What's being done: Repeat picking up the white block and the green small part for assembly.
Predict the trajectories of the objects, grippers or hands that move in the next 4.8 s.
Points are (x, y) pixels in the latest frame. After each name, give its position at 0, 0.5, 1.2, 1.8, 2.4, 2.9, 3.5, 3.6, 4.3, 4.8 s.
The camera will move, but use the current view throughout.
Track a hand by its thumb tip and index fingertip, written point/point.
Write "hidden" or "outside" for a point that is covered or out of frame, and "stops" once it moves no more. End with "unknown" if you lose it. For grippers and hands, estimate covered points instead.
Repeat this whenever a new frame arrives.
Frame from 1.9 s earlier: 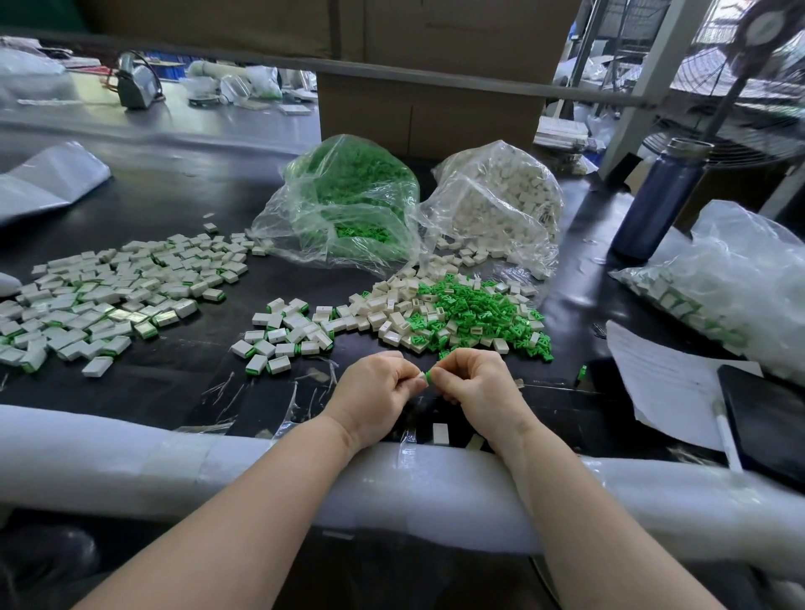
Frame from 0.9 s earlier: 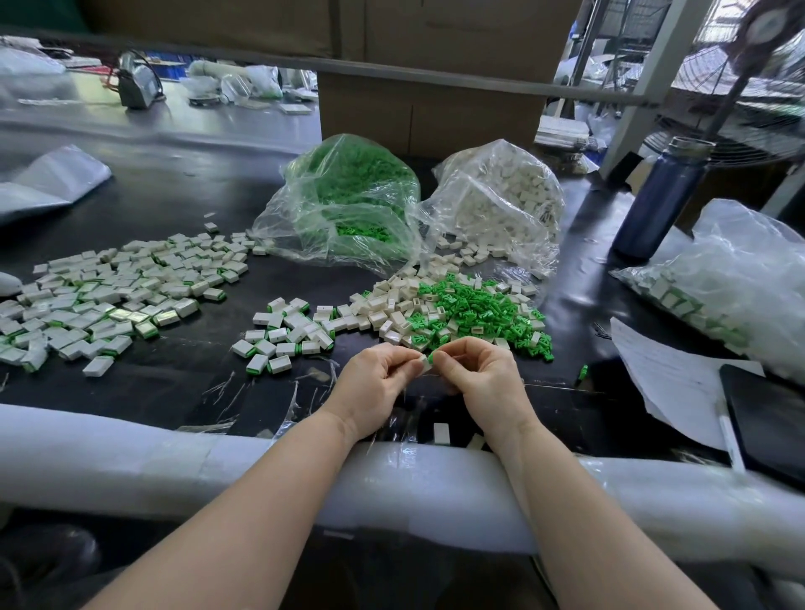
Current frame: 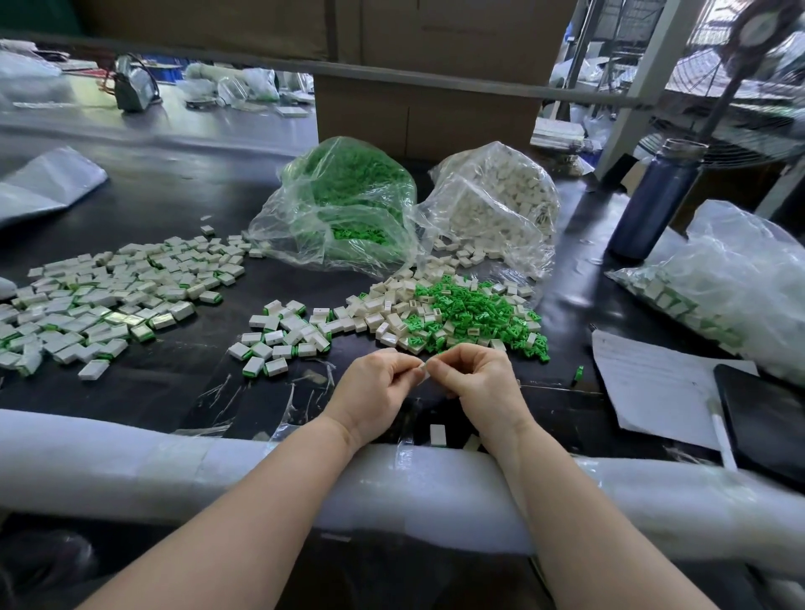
white block: (423, 369) (413, 369) hidden hidden hidden (420, 365) (412, 359) (397, 348) hidden hidden
small green part: (422, 366) (419, 369) hidden hidden hidden (423, 362) (416, 359) (400, 346) hidden hidden
left hand: (422, 366)/(428, 365) (413, 367)/(425, 365) (418, 375)/(434, 365) (422, 381)/(437, 373) (422, 384)/(439, 378) (424, 367)/(426, 363) (416, 362)/(419, 356) (397, 352)/(401, 344) (337, 350)/(321, 342) (400, 359)/(388, 319)
right hand: (422, 363)/(424, 370) (419, 360)/(420, 365) (413, 358)/(406, 369) (413, 364)/(403, 373) (415, 368)/(407, 378) (424, 352)/(418, 353) (427, 355)/(427, 359) (429, 354)/(433, 356) (440, 357)/(443, 362) (466, 357)/(456, 344)

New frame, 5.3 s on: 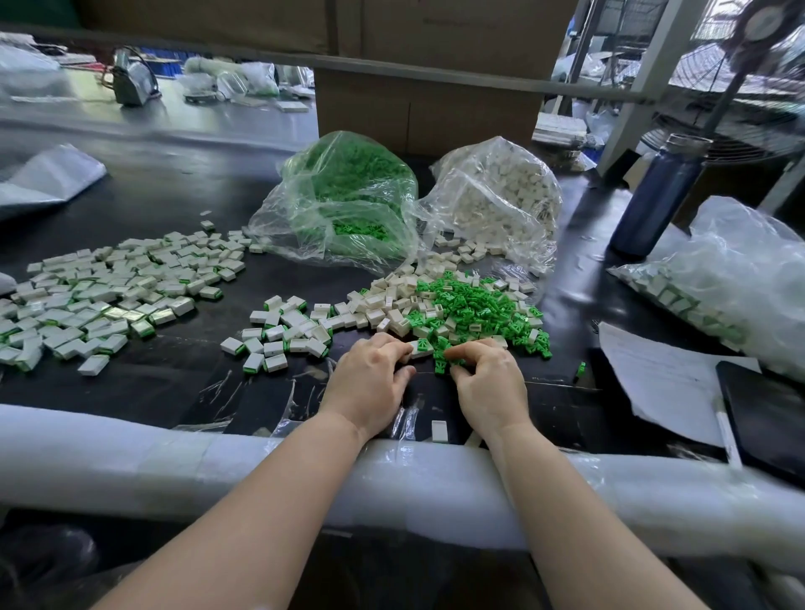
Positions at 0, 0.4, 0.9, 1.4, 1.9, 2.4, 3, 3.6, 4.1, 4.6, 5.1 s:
white block: (405, 346) (412, 349) (410, 366) (409, 356) (416, 358) (419, 364) (420, 376) (419, 365) (417, 359) (419, 374) (416, 364)
small green part: (440, 366) (441, 365) (445, 366) (435, 355) (425, 355) (428, 362) hidden hidden (425, 358) (422, 360) (420, 363)
left hand: (412, 357)/(411, 335) (407, 357)/(407, 344) (411, 367)/(421, 346) (416, 360)/(423, 351) (416, 352)/(419, 349) (418, 360)/(429, 356) (417, 371)/(431, 371) (418, 359)/(431, 356) (417, 355)/(425, 358) (418, 369)/(425, 374) (424, 369)/(431, 363)
right hand: (454, 360)/(440, 351) (438, 360)/(439, 354) (442, 365)/(438, 354) (433, 356)/(434, 349) (425, 359)/(428, 355) (426, 363)/(427, 353) (421, 377)/(427, 370) (424, 360)/(430, 359) (426, 357)/(427, 360) (419, 367)/(422, 376) (417, 362)/(425, 365)

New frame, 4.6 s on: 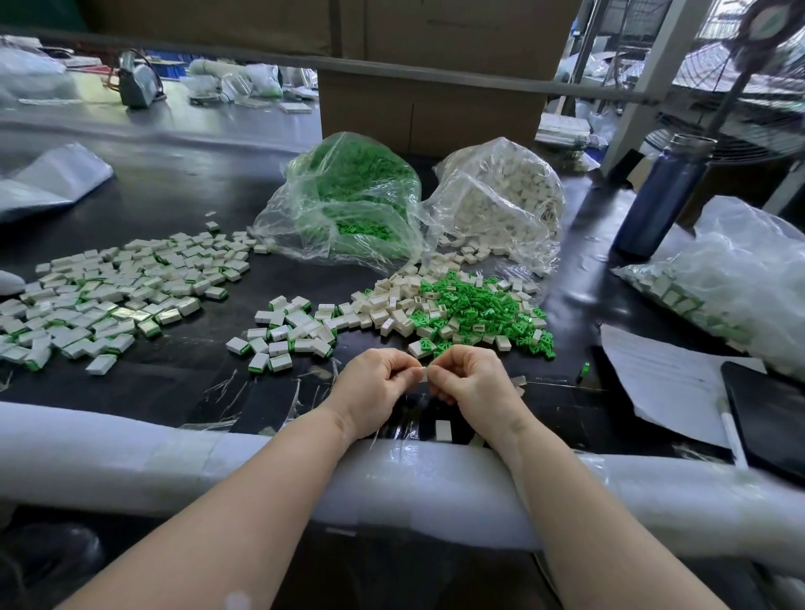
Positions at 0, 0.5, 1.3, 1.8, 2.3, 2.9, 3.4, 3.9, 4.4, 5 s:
left hand: (422, 369)/(428, 374) (428, 369)/(435, 363) (432, 374)/(444, 360) (432, 382)/(445, 376) (431, 385)/(447, 378) (433, 385)/(448, 379) (432, 372)/(438, 366) (429, 370)/(428, 363) (421, 361)/(428, 350) (353, 335)/(349, 313)
right hand: (422, 367)/(425, 376) (421, 362)/(429, 365) (417, 359)/(406, 363) (418, 366)/(411, 373) (420, 369)/(413, 380) (420, 369)/(413, 378) (419, 352)/(410, 368) (425, 361)/(426, 362) (439, 349)/(434, 353) (449, 346)/(449, 351)

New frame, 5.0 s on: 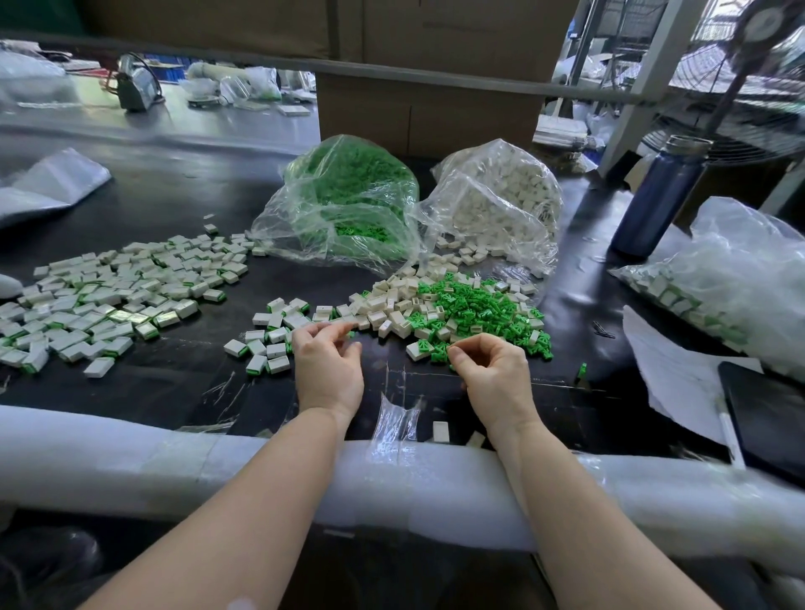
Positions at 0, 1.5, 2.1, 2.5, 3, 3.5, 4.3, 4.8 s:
white block: (416, 351) (411, 371) (411, 367) (417, 363) (420, 367) (421, 371) (426, 383) (418, 374)
left hand: (351, 336)/(347, 315) (420, 368)/(423, 361) (417, 373)/(419, 358) (421, 366)/(429, 357) (422, 369)/(426, 360) (420, 369)/(429, 362) (424, 385)/(429, 381) (433, 386)/(432, 365)
right hand: (447, 347)/(446, 352) (457, 356)/(461, 353) (443, 349)/(440, 349) (433, 358)/(423, 354) (430, 362)/(428, 360) (425, 369)/(423, 365) (427, 389)/(436, 365) (425, 369)/(431, 364)

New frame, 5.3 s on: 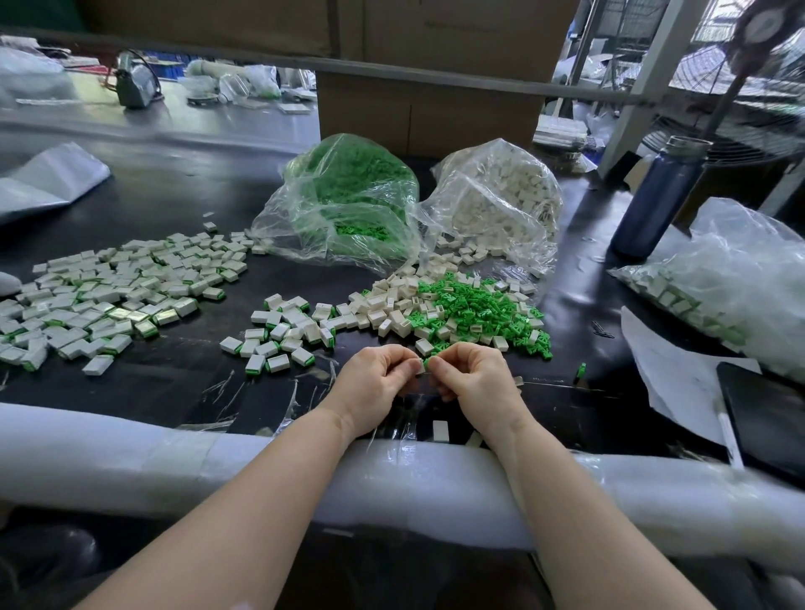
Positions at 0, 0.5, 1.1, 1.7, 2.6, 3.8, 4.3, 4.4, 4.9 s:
left hand: (418, 360)/(427, 368) (420, 368)/(427, 376) (425, 366)/(426, 359) (420, 373)/(422, 369) (420, 366)/(430, 359) (431, 383)/(442, 376) (424, 381)/(436, 375) (425, 382)/(439, 376) (430, 385)/(442, 376)
right hand: (424, 358)/(429, 368) (422, 372)/(428, 382) (429, 358)/(426, 358) (423, 367)/(426, 376) (420, 351)/(419, 353) (419, 362)/(418, 383) (418, 360)/(409, 379) (418, 361)/(409, 380) (420, 366)/(419, 388)

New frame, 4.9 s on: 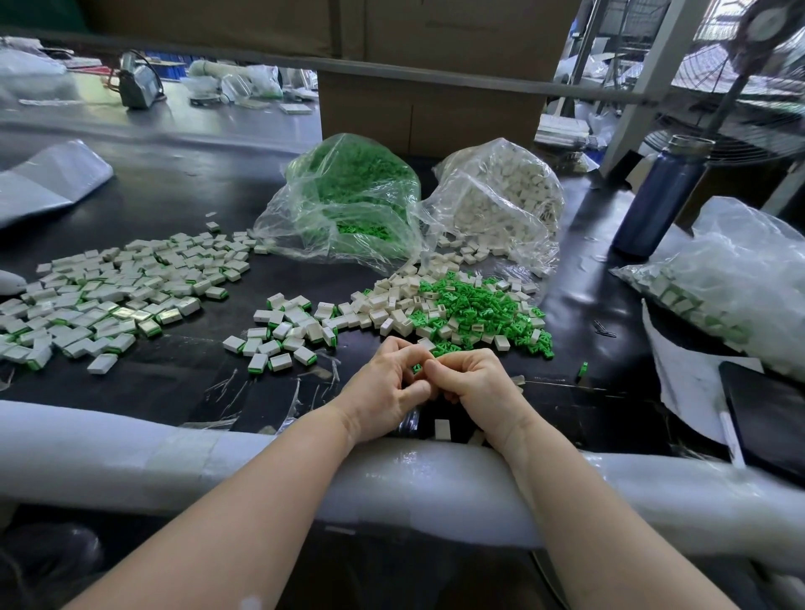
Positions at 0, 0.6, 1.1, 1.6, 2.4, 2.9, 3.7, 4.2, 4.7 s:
white block: (426, 343) (426, 343) (426, 343) (426, 343) (425, 346) (432, 363) (427, 378) (401, 353) (417, 368)
left hand: (432, 384)/(444, 375) (427, 363)/(429, 359) (425, 362)/(426, 359) (364, 344)/(365, 329) (399, 356)/(400, 338) (412, 361)/(413, 336) (435, 371)/(427, 353) (402, 358)/(396, 345) (418, 371)/(419, 362)
right hand: (422, 364)/(421, 387) (426, 348)/(419, 355) (428, 351)/(430, 359) (443, 346)/(450, 357) (432, 359)/(425, 335) (436, 360)/(433, 360) (440, 370)/(429, 365) (418, 365)/(410, 353) (436, 355)/(436, 359)

